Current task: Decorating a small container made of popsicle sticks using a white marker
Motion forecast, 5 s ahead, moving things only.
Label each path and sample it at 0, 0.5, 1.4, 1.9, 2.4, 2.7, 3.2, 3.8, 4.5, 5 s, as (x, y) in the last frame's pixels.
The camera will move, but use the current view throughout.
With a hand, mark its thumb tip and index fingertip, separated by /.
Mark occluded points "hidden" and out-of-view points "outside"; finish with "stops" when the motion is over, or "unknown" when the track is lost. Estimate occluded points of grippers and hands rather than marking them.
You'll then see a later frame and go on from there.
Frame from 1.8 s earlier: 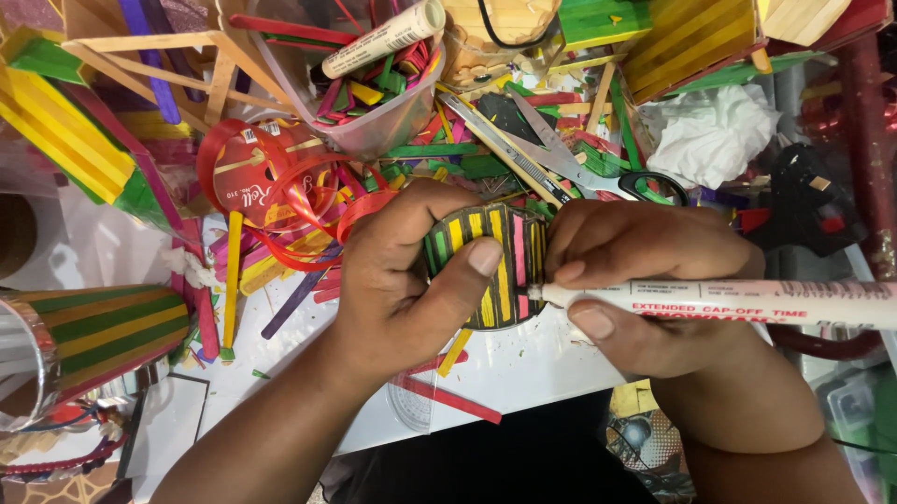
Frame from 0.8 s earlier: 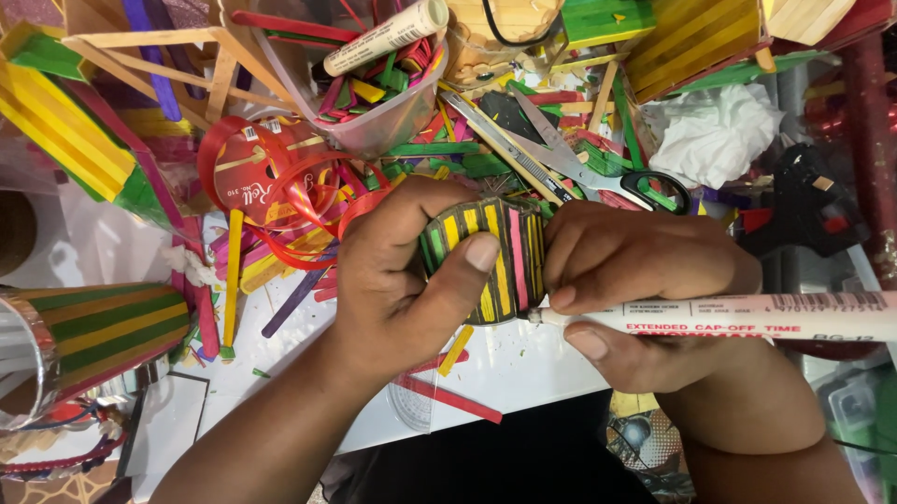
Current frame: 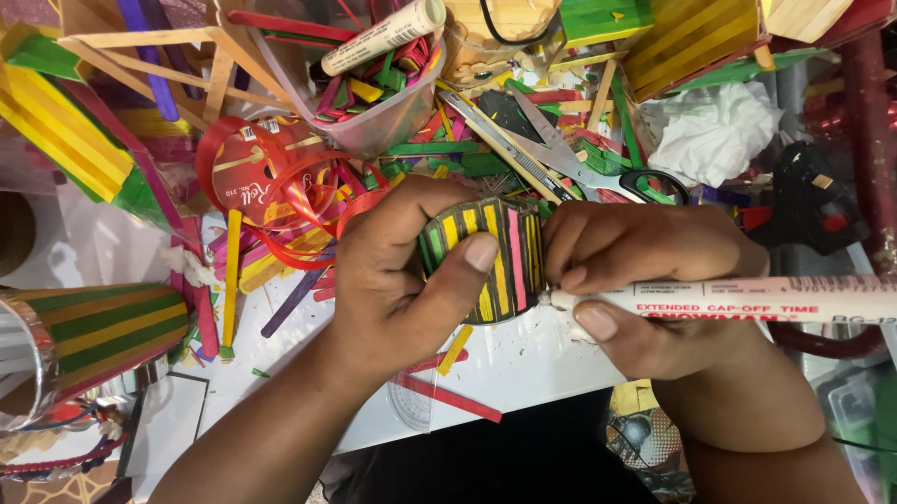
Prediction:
small striped popsicle-stick container: (484, 260) (492, 271) (500, 276) (495, 273) (493, 274) (496, 275) (502, 285) stops
white Snowman marker: (732, 300) (739, 283) (736, 301) (732, 304) (730, 308) (733, 297) (740, 279) stops
left hand: (483, 240)/(475, 221) (502, 256)/(492, 239) (507, 261)/(496, 245) (501, 254)/(491, 242) (501, 254)/(490, 242) (501, 257)/(492, 245) (509, 267)/(506, 248) (516, 270)/(514, 254) stops
right hand: (576, 306)/(571, 292) (584, 288)/(577, 268) (592, 306)/(581, 280) (579, 306)/(570, 284) (576, 315)/(569, 293) (581, 303)/(571, 276) (601, 279)/(598, 245) (610, 274)/(612, 229) (603, 269)/(612, 229) (602, 266)/(610, 229)

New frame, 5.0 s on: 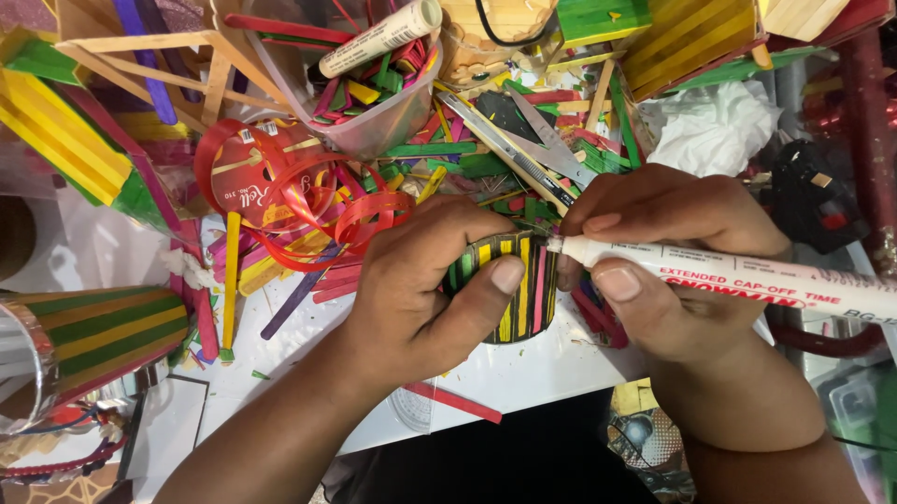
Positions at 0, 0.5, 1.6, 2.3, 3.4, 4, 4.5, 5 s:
small striped popsicle-stick container: (502, 286) (502, 286) (500, 279) (495, 274) (492, 267) stops
white Snowman marker: (739, 276) (740, 276) (738, 281) (731, 287) (723, 294) (718, 307) (719, 310) (725, 305)
left hand: (513, 265)/(513, 254) (513, 261)/(512, 255) (511, 254)/(503, 249) (506, 251)/(497, 243) (496, 241)/(496, 229) (490, 236)/(491, 224) (490, 235)/(489, 222) (492, 239)/(491, 229)
right hand: (601, 267)/(609, 229) (600, 266)/(599, 234) (580, 278)/(579, 251) (572, 284)/(572, 261) (562, 300)/(558, 285) (559, 317)/(558, 298) (558, 318)/(556, 302) (565, 312)/(563, 291)

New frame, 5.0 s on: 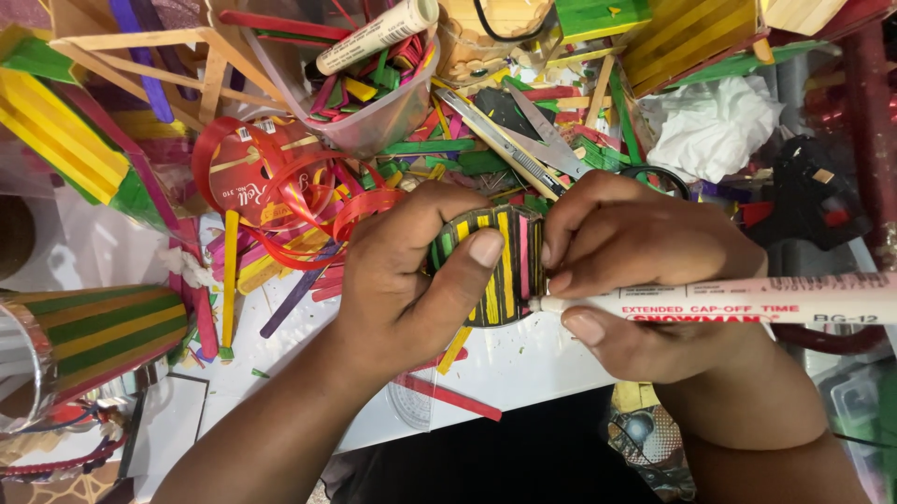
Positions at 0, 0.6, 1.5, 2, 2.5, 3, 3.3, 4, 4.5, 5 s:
small striped popsicle-stick container: (486, 266) (490, 263) (487, 265) (486, 262) (481, 258) (481, 259) (485, 261) (494, 269) (497, 274) (502, 279)
white Snowman marker: (723, 302) (747, 305) (718, 318) (711, 326) (708, 331) (713, 325) (716, 324) (724, 315) (725, 313) (729, 293)
left hand: (489, 236)/(488, 227) (470, 230)/(487, 220) (480, 230)/(494, 228) (476, 225)/(490, 220) (472, 220)/(486, 215) (471, 219)/(487, 219) (475, 223)/(488, 224) (487, 232)/(500, 234) (490, 235)/(503, 236) (500, 243)/(513, 243)
right hand: (562, 310)/(560, 289) (604, 308)/(584, 267) (557, 311)/(556, 285) (551, 325)/(546, 301) (550, 334)/(543, 311) (559, 319)/(553, 305) (560, 318)/(557, 301) (564, 312)/(561, 287) (567, 311)/(567, 282) (582, 289)/(577, 260)

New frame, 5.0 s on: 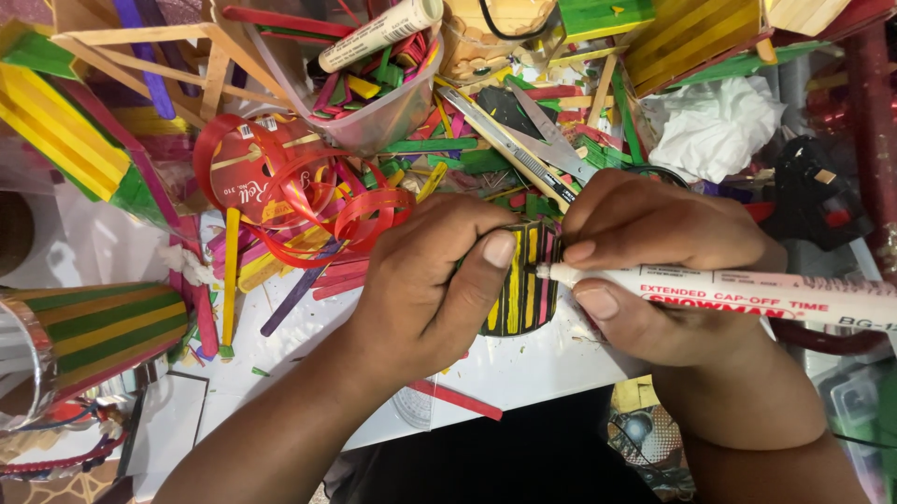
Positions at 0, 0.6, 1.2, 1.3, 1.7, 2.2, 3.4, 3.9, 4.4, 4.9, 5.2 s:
white Snowman marker: (733, 293) (740, 268) (741, 268) (741, 266) (742, 269) (737, 279) (723, 300) (716, 298) (723, 289) (732, 275) (735, 268)
right hand: (585, 288)/(580, 259) (600, 263)/(600, 227) (604, 258)/(610, 225) (604, 259)/(611, 226) (602, 264)/(603, 232) (588, 278)/(583, 246) (565, 289)/(568, 275) (552, 297)/(556, 285) (561, 278)/(564, 259) (583, 268)/(591, 234) (592, 252)/(596, 223)

